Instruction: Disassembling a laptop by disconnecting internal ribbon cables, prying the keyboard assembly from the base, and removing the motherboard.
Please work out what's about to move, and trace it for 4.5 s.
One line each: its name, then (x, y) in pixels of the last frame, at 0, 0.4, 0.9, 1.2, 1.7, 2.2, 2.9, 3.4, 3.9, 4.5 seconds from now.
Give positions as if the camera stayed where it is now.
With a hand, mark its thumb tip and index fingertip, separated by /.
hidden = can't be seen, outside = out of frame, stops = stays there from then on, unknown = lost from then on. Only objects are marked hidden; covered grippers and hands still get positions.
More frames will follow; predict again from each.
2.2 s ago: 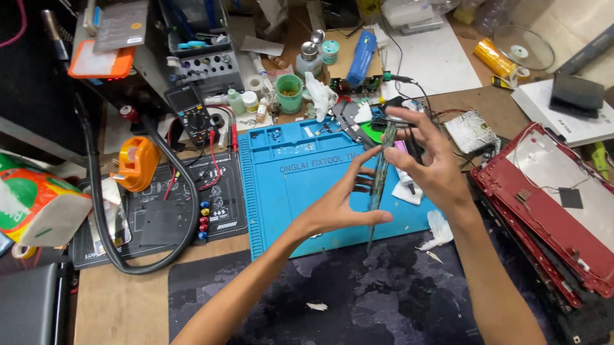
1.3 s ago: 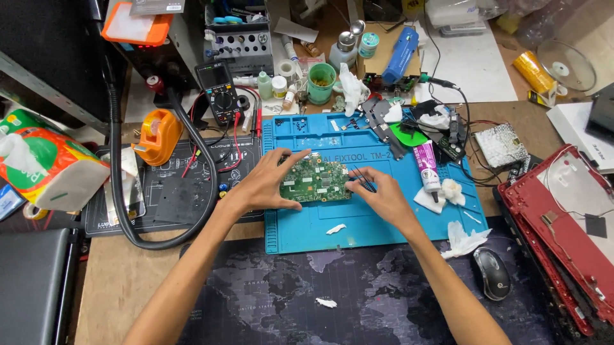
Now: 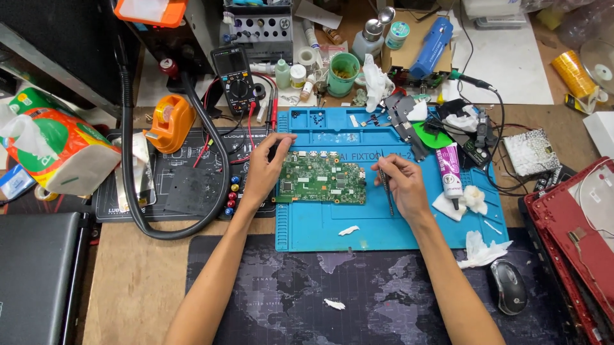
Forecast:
metal tweezers: (387, 187) (381, 189) (385, 191) (395, 169) (389, 182) (400, 155) (399, 179) (394, 179) (398, 182) (343, 179)
small amber dropper bottle with white label: (307, 90) (307, 90) (307, 90) (307, 90) (307, 90) (307, 90) (307, 90) (309, 84) (297, 113) (313, 147)
left hand: (288, 138)/(297, 134) (285, 140)/(297, 137) (283, 142)/(291, 140) (290, 147)/(297, 143) (291, 148)/(300, 144) (290, 147)/(300, 143) (300, 110)/(302, 105) (307, 95)/(306, 86) (298, 119)/(294, 102) (320, 156)/(318, 140)
right hand: (381, 158)/(376, 170) (383, 156)/(375, 164) (377, 155)/(369, 175) (383, 155)/(377, 173) (374, 169)/(371, 157) (390, 158)/(383, 143) (383, 157)/(379, 161) (375, 156)/(378, 166) (383, 157)/(369, 164) (317, 165)/(320, 144)

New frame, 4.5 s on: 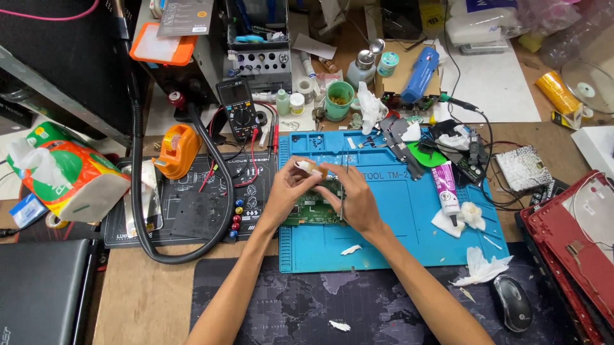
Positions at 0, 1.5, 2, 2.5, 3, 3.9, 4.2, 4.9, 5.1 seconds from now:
metal tweezers: (342, 199) (358, 190) (360, 187) (361, 184) (337, 185) stops
small amber dropper bottle with white label: (313, 170) (337, 170) (338, 170) (338, 166) (316, 170) stops
left hand: (320, 178)/(318, 163) (296, 161)/(303, 155) (294, 160)/(302, 155) (280, 167)/(290, 159) stops
right hand: (317, 187)/(320, 166) (333, 176)/(333, 165) (333, 175)/(333, 163) (336, 173)/(334, 161) (313, 173)/(317, 174) stops

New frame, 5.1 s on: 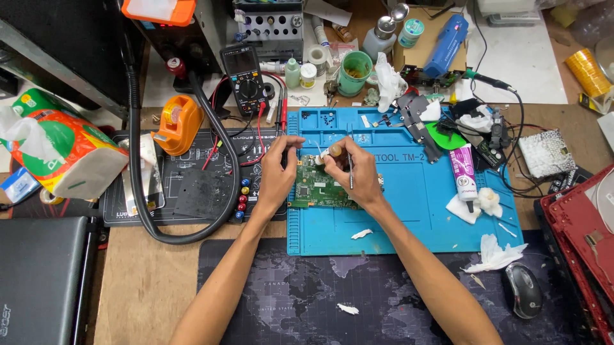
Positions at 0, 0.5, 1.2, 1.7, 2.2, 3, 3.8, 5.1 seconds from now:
metal tweezers: (350, 168) (352, 164) (353, 175) (392, 174) (393, 176) (394, 173) (396, 177) (390, 180)
small amber dropper bottle with white label: (330, 152) (329, 148) (315, 154) (309, 151) (309, 136) (310, 91) (315, 91) (315, 91)
left hand: (292, 148)/(305, 140) (301, 149)/(309, 142) (312, 153)/(313, 149) (310, 152)/(311, 146) (312, 138)/(311, 131) (318, 91)/(313, 86) (318, 104)/(313, 93) (311, 118)/(313, 104)
right hand: (326, 157)/(330, 158) (328, 153)/(329, 142) (333, 156)/(321, 149) (383, 150)/(367, 143) (388, 153)/(368, 146) (392, 151)/(372, 142) (394, 151)/(374, 139) (387, 159)/(370, 141)

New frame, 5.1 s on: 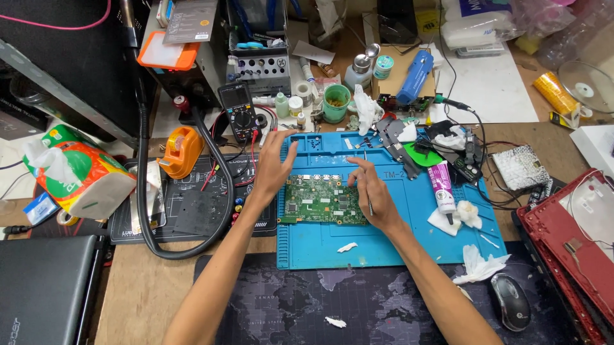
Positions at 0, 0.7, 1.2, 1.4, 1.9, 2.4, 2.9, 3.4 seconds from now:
metal tweezers: (368, 195) (325, 209) (261, 228) (259, 226) (256, 220) (259, 220) (262, 222) (304, 223)
black hot air gun with hose: (137, 65) (137, 65) (137, 65) (137, 65) (140, 75) (132, 62) (148, 57) (257, 123)
left hand: (297, 142)/(298, 130) (250, 142)/(251, 130) (193, 130)/(189, 121) (178, 120)/(164, 105) (151, 101)/(145, 100) (143, 88)/(135, 87) (150, 102)/(142, 95) (202, 152)/(210, 133)
right hand: (364, 176)/(348, 160) (311, 191)/(299, 187) (237, 239)/(244, 228) (238, 238)/(243, 228) (241, 234)/(240, 223) (241, 228)/(241, 222) (245, 230)/(247, 223) (274, 220)/(270, 211)

